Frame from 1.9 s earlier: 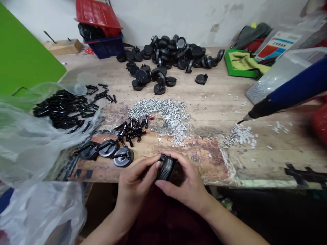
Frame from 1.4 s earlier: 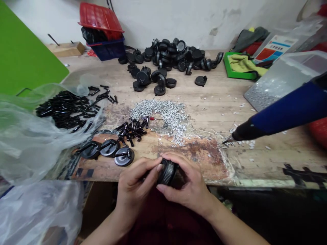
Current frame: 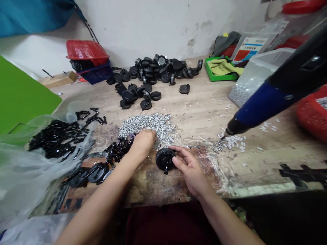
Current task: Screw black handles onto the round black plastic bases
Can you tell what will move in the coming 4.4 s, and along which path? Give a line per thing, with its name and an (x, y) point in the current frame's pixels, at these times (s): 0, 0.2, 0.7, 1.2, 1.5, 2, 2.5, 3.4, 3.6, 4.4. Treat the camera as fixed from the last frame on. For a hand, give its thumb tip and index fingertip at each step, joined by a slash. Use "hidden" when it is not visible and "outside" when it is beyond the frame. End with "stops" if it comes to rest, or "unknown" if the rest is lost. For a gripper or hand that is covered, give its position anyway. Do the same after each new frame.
round black plastic base with handle: (165, 159) (163, 160) (166, 162) (163, 165) (165, 167) (166, 170) (165, 170) (164, 174) (166, 176) (162, 174)
left hand: (155, 138)/(156, 140) (156, 138)/(156, 140) (161, 159)/(161, 158) (157, 164)/(156, 165) (158, 168)/(158, 169) (159, 180)/(163, 168) (158, 181)/(163, 174) (156, 175)/(158, 171) (158, 175)/(161, 172) (154, 172)/(156, 170)
right hand: (173, 158)/(170, 148) (171, 158)/(168, 148) (172, 159)/(170, 147) (172, 162)/(166, 150) (172, 164)/(165, 154) (171, 168)/(168, 157) (170, 169)/(167, 157) (170, 169)/(163, 159) (170, 170)/(163, 160) (168, 169)/(162, 158)

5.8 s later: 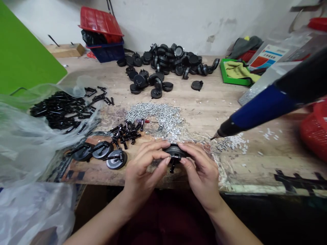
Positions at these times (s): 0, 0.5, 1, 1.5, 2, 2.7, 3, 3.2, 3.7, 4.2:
round black plastic base with handle: (174, 154) (175, 158) (173, 159) (154, 160) (142, 143) (136, 141) (138, 142) (137, 144) (139, 150) (148, 156)
left hand: (167, 160)/(171, 159) (167, 164)/(175, 160) (184, 191)/(175, 148) (163, 168)/(156, 147) (143, 142)/(145, 138) (136, 142)/(141, 135) (137, 143)/(142, 134) (136, 143)/(141, 135) (149, 155)/(147, 139) (159, 161)/(155, 143)
right hand: (184, 158)/(179, 146) (180, 159)/(178, 147) (177, 158)/(178, 147) (157, 160)/(164, 155) (154, 112)/(152, 114) (154, 108)/(152, 110) (157, 106)/(150, 108) (152, 113)/(146, 112) (144, 146)/(155, 144) (155, 153)/(159, 151)

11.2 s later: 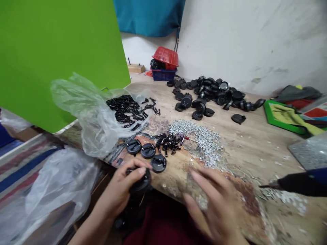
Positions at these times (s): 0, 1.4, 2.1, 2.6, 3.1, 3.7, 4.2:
round black plastic base with handle: (158, 163) (138, 169) hidden hidden hidden hidden hidden
round black plastic base with handle: (148, 150) (131, 148) hidden hidden hidden hidden hidden
round black plastic base with handle: (134, 146) (122, 161) hidden hidden hidden hidden hidden
round black plastic base: (197, 116) (197, 116) (197, 116) (197, 116) (197, 112) (196, 176) (195, 175)
round black plastic base: (186, 102) (186, 102) (186, 102) (186, 102) (187, 99) (178, 165) (178, 168)
left hand: (147, 169)/(147, 171) (115, 164)/(120, 159) unknown

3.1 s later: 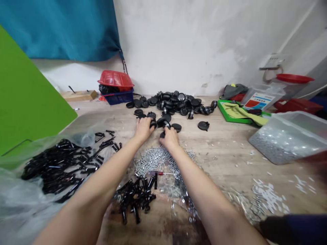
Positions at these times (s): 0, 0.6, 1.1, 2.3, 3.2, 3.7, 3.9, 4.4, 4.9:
round black plastic base: (164, 135) outside outside outside outside outside outside outside outside
round black plastic base: (149, 123) outside outside outside stops
small black handle: hidden hidden hidden (150, 205) (178, 244) outside outside outside outside
left hand: (154, 128)/(154, 121) (151, 241)/(152, 219) (152, 235)/(153, 222) (155, 196)/(155, 192) outside/(179, 234) outside outside outside outside/(187, 244)
right hand: (161, 136)/(164, 131) outside outside/(180, 243) (177, 199)/(172, 203) outside outside outside outside/(190, 234) outside/(182, 238)

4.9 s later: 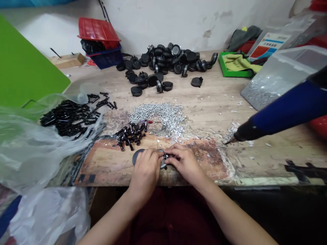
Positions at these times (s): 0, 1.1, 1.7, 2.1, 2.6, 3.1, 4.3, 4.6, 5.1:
round black plastic base: (162, 159) (161, 156) (166, 167) (166, 171) (165, 171) (167, 172) (172, 163) (174, 166) (174, 173)
left hand: (161, 158)/(164, 156) (161, 167)/(164, 165) (158, 166)/(162, 158) (156, 169)/(161, 163) (157, 167)/(162, 161) (157, 169)/(162, 162) (163, 160)/(164, 153) (166, 163)/(168, 154) (166, 170)/(171, 164)
right hand: (166, 158)/(161, 153) (167, 157)/(160, 157) (157, 185)/(166, 152) (162, 189)/(160, 159) (160, 185)/(161, 158) (162, 189)/(162, 159) (165, 178)/(168, 148) (167, 181)/(170, 152) (168, 186)/(172, 158)

